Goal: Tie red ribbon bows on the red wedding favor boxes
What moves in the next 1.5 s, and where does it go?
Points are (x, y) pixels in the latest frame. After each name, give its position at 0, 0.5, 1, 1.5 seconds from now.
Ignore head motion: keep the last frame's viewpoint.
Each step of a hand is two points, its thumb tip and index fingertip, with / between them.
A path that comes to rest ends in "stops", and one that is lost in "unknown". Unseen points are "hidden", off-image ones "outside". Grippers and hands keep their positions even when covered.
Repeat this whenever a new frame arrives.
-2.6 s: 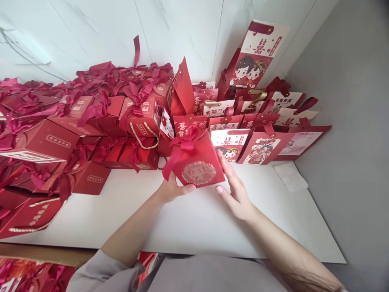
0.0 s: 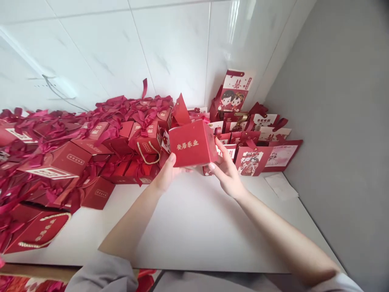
red favor box with gold round emblem and ribbon bow: (191, 144) (194, 110) (202, 113) (208, 137)
left hand: (172, 151)/(192, 149) (172, 109)/(202, 117) (182, 121)/(203, 122) (199, 157)/(191, 114)
right hand: (210, 163)/(218, 137) (212, 118)/(213, 101) (229, 122)/(226, 102) (216, 159)/(219, 111)

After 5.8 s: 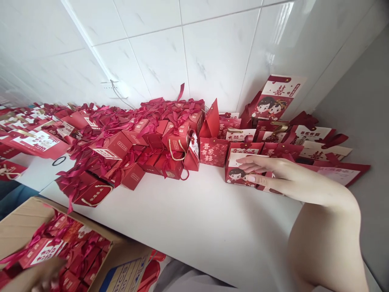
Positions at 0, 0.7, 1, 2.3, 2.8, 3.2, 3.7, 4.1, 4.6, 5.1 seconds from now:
red ribbon-tied favor box with white double-happiness label: (113, 148) (113, 148) (105, 144) hidden (168, 108) (173, 110) (179, 113) (218, 136) (223, 176) (214, 179)
plain red gift pouch with clear window: (210, 122) (210, 122) (210, 122) (210, 122) (220, 115) (236, 71) (233, 89) (236, 90) stops
right hand: (248, 179)/(235, 164) (261, 170)/(249, 159) (254, 173)/(241, 159) (206, 125)/(210, 94) (230, 107)/(227, 105) (256, 62)/(256, 54) (243, 85)/(248, 70) (249, 112)/(241, 103) (239, 183)/(231, 160) (225, 180)/(226, 172)

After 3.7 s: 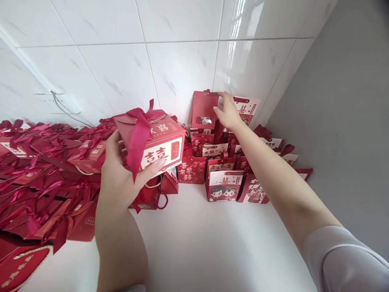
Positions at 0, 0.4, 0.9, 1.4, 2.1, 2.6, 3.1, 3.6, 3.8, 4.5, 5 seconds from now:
red ribbon-tied favor box with white double-happiness label: (151, 142) (199, 164) (208, 205) (199, 206) (200, 209) (197, 211) (196, 210) (197, 211) (198, 211) (199, 211) (201, 219)
left hand: (162, 160)/(128, 126) (194, 185)/(182, 139) (192, 213)/(209, 181) (188, 204)/(194, 195) (192, 205)/(190, 207) (189, 203)/(186, 208) (187, 202)/(183, 207) (190, 203)/(188, 202) (192, 205)/(192, 205) (192, 205)/(192, 207) (199, 213)/(199, 214)
right hand: (214, 107)/(216, 93) (228, 142)/(218, 130) (228, 215)/(214, 184) (211, 207)/(210, 195) (209, 192)/(207, 193) (207, 208)/(207, 208) (205, 212)/(208, 215) (205, 201)/(211, 205) (209, 206)/(216, 206) (216, 234)/(227, 233) (209, 195)/(208, 200)

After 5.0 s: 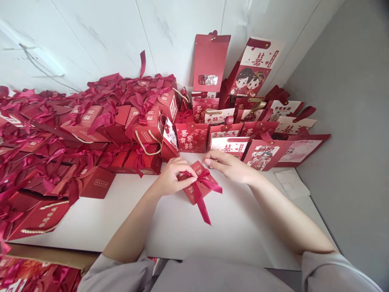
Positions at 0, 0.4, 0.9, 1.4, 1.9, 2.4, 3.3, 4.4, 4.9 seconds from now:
right hand: (205, 160)/(205, 166) (202, 176)/(208, 178) (203, 168)/(206, 174) (205, 167)/(214, 183) (203, 172)/(204, 173) (204, 177)/(201, 173) (203, 171)/(214, 177) (203, 171)/(207, 178) (202, 169)/(211, 175)

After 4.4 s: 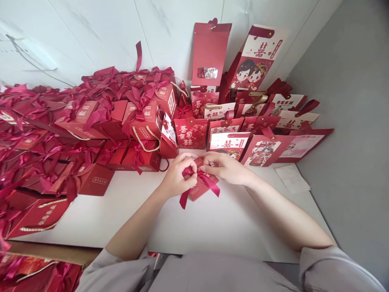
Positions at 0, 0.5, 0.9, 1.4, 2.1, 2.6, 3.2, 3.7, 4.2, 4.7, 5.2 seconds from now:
left hand: (193, 175)/(194, 174) (193, 175)/(194, 174) (190, 171)/(185, 175) (192, 169)/(181, 180) (193, 167)/(179, 176) (189, 166)/(177, 174) (188, 165)/(176, 174) (193, 170)/(180, 176) (192, 165)/(184, 173) (188, 163)/(182, 169) (186, 164)/(183, 168)
right hand: (202, 167)/(206, 174) (201, 165)/(210, 172) (206, 164)/(210, 170) (208, 168)/(212, 173) (203, 172)/(214, 174) (206, 171)/(218, 172) (207, 172)/(220, 171) (207, 167)/(219, 171) (210, 164)/(219, 169) (213, 168)/(220, 173) (209, 165)/(205, 166)

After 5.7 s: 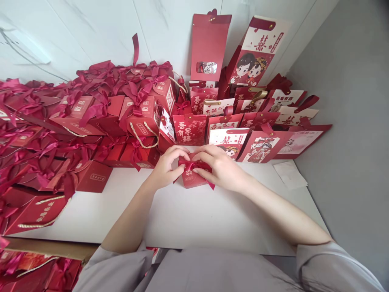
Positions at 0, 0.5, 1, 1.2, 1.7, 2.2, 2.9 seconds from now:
left hand: (183, 164)/(189, 162) (184, 164)/(184, 168) (189, 164)/(178, 170) (189, 162)/(178, 170) (194, 164)/(177, 170) (194, 176)/(181, 170) (196, 172)/(194, 172)
right hand: (197, 168)/(194, 164) (203, 159)/(201, 158) (203, 167)/(201, 172) (206, 178)/(204, 186) (208, 188)/(205, 195) (216, 178)/(218, 176) (207, 174)/(215, 178)

